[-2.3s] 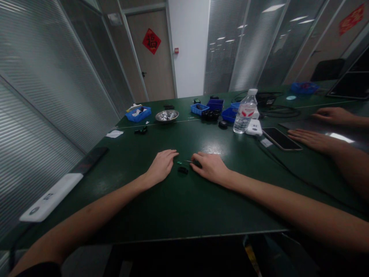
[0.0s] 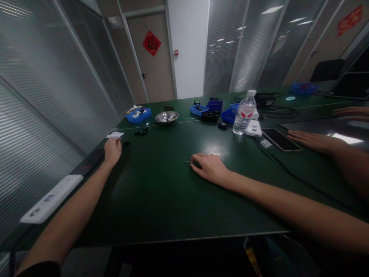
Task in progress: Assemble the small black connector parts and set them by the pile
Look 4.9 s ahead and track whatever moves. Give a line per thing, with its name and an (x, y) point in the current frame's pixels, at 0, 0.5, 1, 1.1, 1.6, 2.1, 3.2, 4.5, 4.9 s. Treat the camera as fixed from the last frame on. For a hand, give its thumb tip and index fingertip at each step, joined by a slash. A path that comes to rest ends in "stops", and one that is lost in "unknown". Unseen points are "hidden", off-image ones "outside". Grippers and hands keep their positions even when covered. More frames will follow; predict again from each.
left hand: (120, 142)/(122, 139) (121, 141)/(123, 139) (124, 142)/(124, 140) (125, 142)/(125, 140) stops

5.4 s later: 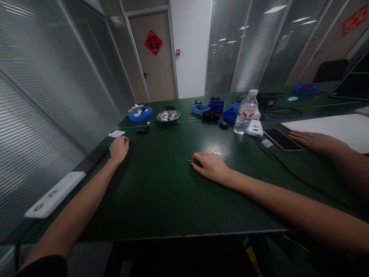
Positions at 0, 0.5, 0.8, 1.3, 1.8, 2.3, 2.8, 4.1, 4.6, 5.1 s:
small black plastic connector shell: (130, 142) (137, 142) (173, 155) (186, 173) (186, 173) (181, 164) (182, 164) (186, 169) stops
tiny green circuit board: hidden hidden hidden (188, 173) (187, 173) (182, 163) (182, 163) hidden hidden hidden
small black-handled screwdriver: (195, 162) (195, 162) (195, 162) (195, 162) (195, 161) (194, 162) (194, 164) (192, 167) stops
left hand: (129, 142)/(129, 141) (137, 142)/(138, 142) (171, 157)/(173, 156) (187, 179)/(190, 171) (188, 178)/(187, 175) (184, 167)/(186, 164) (183, 166)/(186, 164) (183, 169)/(189, 167) (184, 173)/(190, 169) (185, 174)/(190, 171)
right hand: (193, 165)/(194, 161) (193, 165)/(194, 162) (193, 165)/(194, 161) (194, 164)/(195, 162) (193, 165)/(194, 161) (193, 164)/(193, 163) (193, 166)/(193, 165) (193, 169)/(194, 170) stops

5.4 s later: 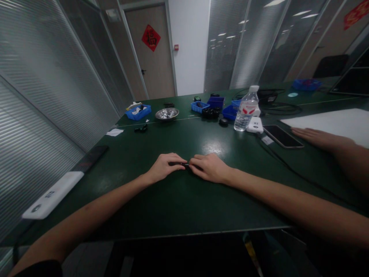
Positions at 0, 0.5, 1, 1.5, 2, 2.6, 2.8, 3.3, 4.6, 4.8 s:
small black plastic connector shell: (186, 166) (184, 166) (184, 166) (184, 166) (179, 163) (134, 138) (129, 139) (131, 141) stops
left hand: (184, 169)/(189, 164) (182, 162)/(186, 158) (181, 163)/(181, 160) (178, 160)/(180, 158) (182, 167)/(184, 164) (137, 139)/(136, 138) (132, 139)/(131, 138) (132, 141)/(129, 138) (137, 134)/(137, 131) (124, 136)/(124, 134)

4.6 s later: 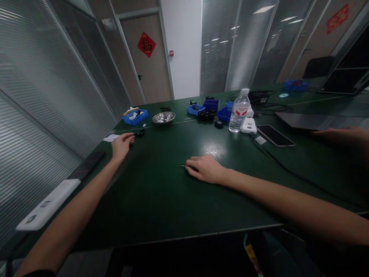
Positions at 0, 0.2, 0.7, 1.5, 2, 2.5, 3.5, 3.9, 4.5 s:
left hand: (133, 139)/(134, 136) (120, 141)/(120, 140) (125, 143)/(124, 141) (128, 145)/(127, 144) (127, 145)/(126, 144) (127, 145)/(126, 145) (129, 147)/(132, 145) stops

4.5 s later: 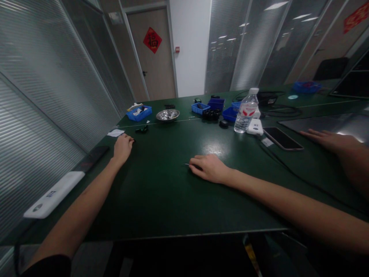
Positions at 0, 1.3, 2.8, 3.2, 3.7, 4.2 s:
small black plastic connector shell: (133, 141) hidden hidden hidden hidden (142, 142)
left hand: (133, 141)/(134, 141) (133, 141)/(134, 141) (133, 141)/(133, 142) (133, 141)/(134, 142) (133, 141)/(132, 141) (146, 145)/(145, 144)

